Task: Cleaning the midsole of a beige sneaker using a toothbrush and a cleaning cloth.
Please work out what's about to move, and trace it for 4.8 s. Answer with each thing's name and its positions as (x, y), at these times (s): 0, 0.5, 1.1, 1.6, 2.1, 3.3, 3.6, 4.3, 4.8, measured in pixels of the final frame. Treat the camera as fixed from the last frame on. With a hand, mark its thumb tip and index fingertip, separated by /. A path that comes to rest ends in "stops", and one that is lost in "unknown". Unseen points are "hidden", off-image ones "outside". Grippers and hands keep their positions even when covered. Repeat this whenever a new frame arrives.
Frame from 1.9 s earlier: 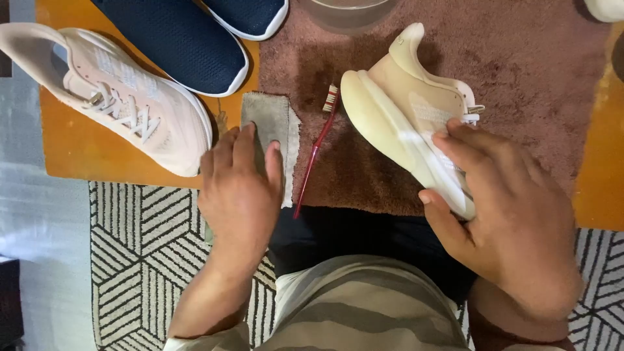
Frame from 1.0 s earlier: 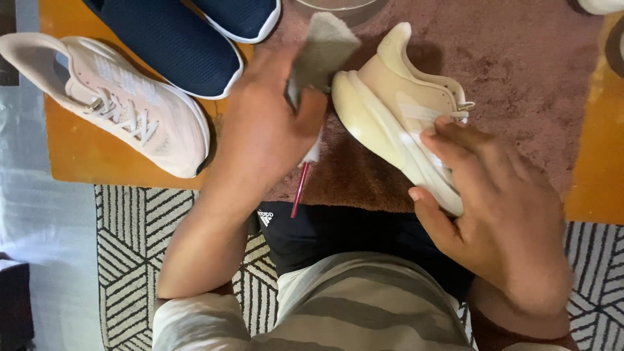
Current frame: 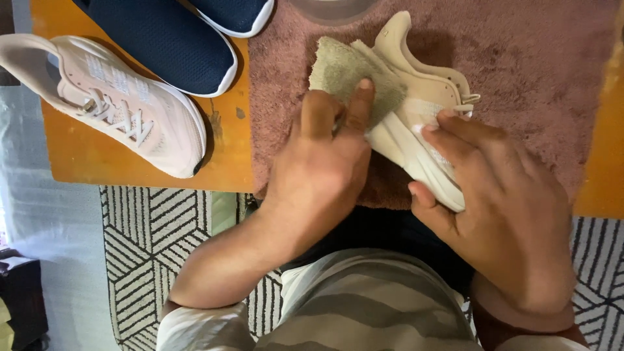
grey cleaning cloth: (355, 83) (385, 134) (312, 92) (348, 106) (384, 186) (328, 117) (366, 155) (323, 78) (319, 82)
left hand: (364, 142)/(362, 82) (398, 186)/(411, 136) (281, 124)/(295, 79) (358, 147)/(366, 103) (364, 211)/(394, 178) (353, 158)/(336, 117) (394, 196)/(381, 153) (312, 103)/(323, 60) (339, 119)/(341, 78)
right hand: (415, 179)/(428, 129) (416, 191)/(448, 117) (414, 191)/(445, 120) (414, 193)/(444, 116) (417, 200)/(445, 119) (416, 181)/(427, 128) (417, 191)/(431, 126) (415, 189)/(430, 130) (414, 178)/(427, 131)

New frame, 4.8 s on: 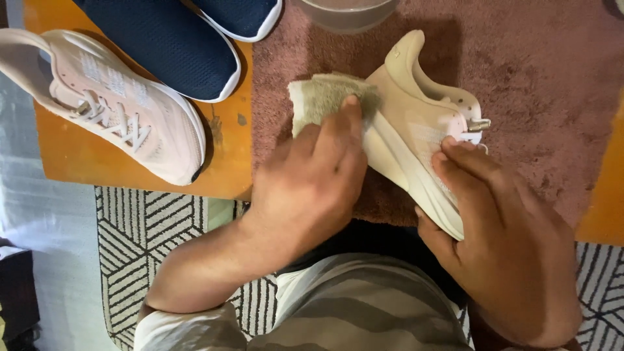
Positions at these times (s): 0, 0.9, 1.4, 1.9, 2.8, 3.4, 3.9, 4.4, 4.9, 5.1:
grey cleaning cloth: (330, 104) (340, 224) (341, 95) (368, 147) (352, 120) (256, 163) (257, 148) (258, 132) (261, 137) (262, 137)
left hand: (349, 143)/(353, 101) (322, 199)/(363, 184) (345, 133)/(353, 86) (386, 188)/(402, 139) (368, 166)/(376, 123) (240, 156)/(250, 135) (244, 149)/(222, 95) (270, 158)/(249, 143) (262, 171)/(254, 161) (281, 172)/(266, 160)
right hand: (422, 202)/(439, 157) (433, 211)/(450, 153) (420, 216)/(441, 159) (417, 215)/(435, 145) (426, 204)/(446, 152) (418, 210)/(446, 157) (417, 216)/(447, 161) (415, 216)/(442, 159) (416, 216)/(439, 158) (416, 214)/(442, 163)

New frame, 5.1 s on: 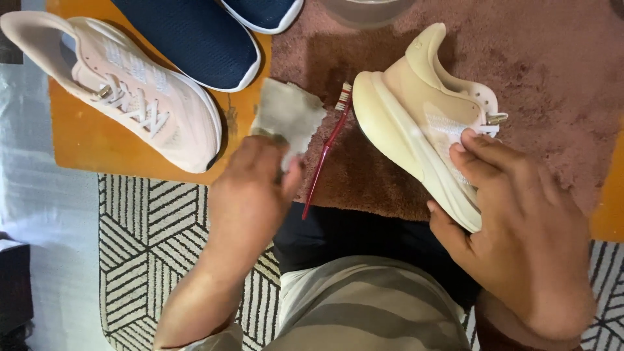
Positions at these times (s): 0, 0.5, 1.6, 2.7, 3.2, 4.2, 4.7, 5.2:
beige sneaker with cream midsole: (427, 124) (425, 125) (427, 139) (433, 130) (435, 132) (430, 130) stops
grey cleaning cloth: (287, 121) (288, 125) (292, 135) stops
red toothbrush: (326, 149) (326, 149) (326, 149) (363, 197) (368, 204) (367, 203) (360, 199) (346, 188)
left hand: (299, 160)/(285, 148) (324, 181)/(308, 113) (324, 169)/(307, 134) (352, 207)/(361, 198) (358, 214)/(367, 209) (359, 213)/(358, 219) (353, 204)/(357, 214) (337, 196)/(351, 194)
right hand: (433, 204)/(461, 153) (431, 207)/(459, 156) (448, 218)/(468, 153) (441, 209)/(457, 144) (442, 210)/(461, 147) (437, 211)/(457, 152) (434, 210)/(456, 154) (439, 207)/(456, 154)

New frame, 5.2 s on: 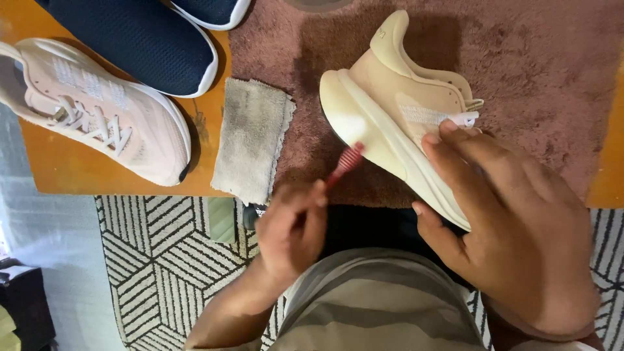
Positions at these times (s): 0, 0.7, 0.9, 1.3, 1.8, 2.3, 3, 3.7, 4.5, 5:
red toothbrush: (327, 185) (341, 192) (344, 193) (322, 179) (329, 183) (322, 180) (324, 177) (321, 173) (304, 161) (301, 159)
left hand: (315, 196)/(325, 194) (327, 202)/(331, 208) (326, 210)/(332, 200) (304, 199)/(309, 183) (309, 207)/(317, 189) (305, 203)/(311, 181) (310, 198)/(313, 175) (305, 197)/(306, 174) (290, 184)/(290, 158) (289, 182)/(289, 158)

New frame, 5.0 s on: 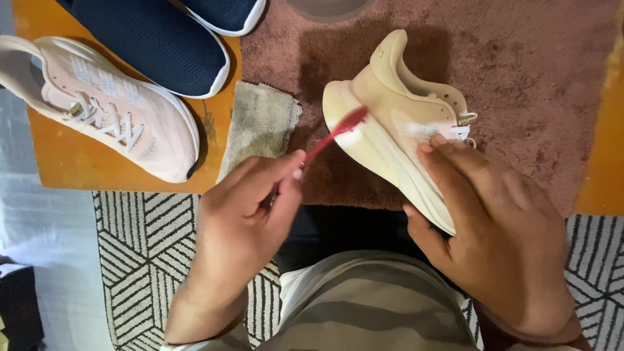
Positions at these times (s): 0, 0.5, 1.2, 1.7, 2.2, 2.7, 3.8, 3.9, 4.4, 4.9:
red toothbrush: (309, 157) (308, 165) (313, 172) (320, 182) (331, 170) (327, 166) (301, 155) (293, 149) (286, 139) (288, 143)
left hand: (296, 178)/(298, 155) (295, 188)/(296, 164) (300, 190)/(306, 169) (303, 202)/(313, 179) (314, 194)/(322, 165) (312, 193)/(317, 165) (285, 179)/(289, 161) (279, 173)/(286, 154) (276, 154)/(282, 133) (275, 162)/(283, 142)
right hand: (411, 200)/(423, 147) (406, 203)/(425, 145) (401, 220)/(421, 144) (391, 209)/(415, 115) (394, 204)/(413, 125) (397, 206)/(422, 129) (396, 205)/(422, 127) (400, 206)/(420, 127) (401, 203)/(420, 126) (398, 207)/(421, 127)

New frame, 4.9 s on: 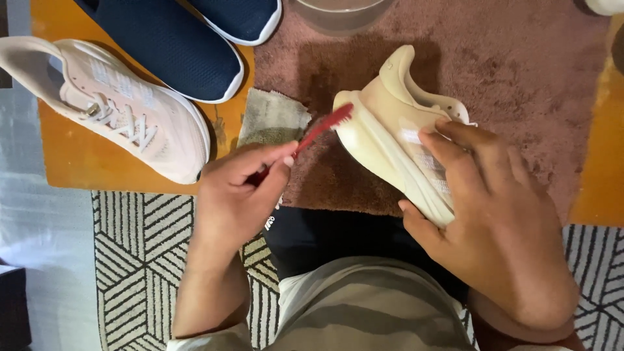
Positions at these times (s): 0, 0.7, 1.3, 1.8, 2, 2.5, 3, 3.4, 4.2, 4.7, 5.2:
red toothbrush: (299, 148) (308, 161) (312, 168) (312, 163) (305, 155) (302, 156) (307, 161) (308, 163) (314, 165) (317, 163) (309, 152)
left hand: (286, 166)/(295, 147) (297, 179)/(304, 161) (301, 181)/(310, 166) (297, 182)/(307, 165) (291, 173)/(297, 157) (288, 168)/(297, 154) (295, 177)/(302, 161) (296, 180)/(303, 162) (298, 181)/(304, 168) (304, 178)/(306, 163) (304, 171)/(302, 153)
right hand: (404, 212)/(427, 136) (405, 212)/(427, 136) (405, 214)/(428, 136) (403, 213)/(430, 134) (404, 213)/(432, 136) (407, 211)/(429, 135) (406, 212)/(426, 136) (409, 210)/(429, 134) (407, 211)/(429, 133) (411, 211)/(435, 127) (421, 205)/(439, 124)

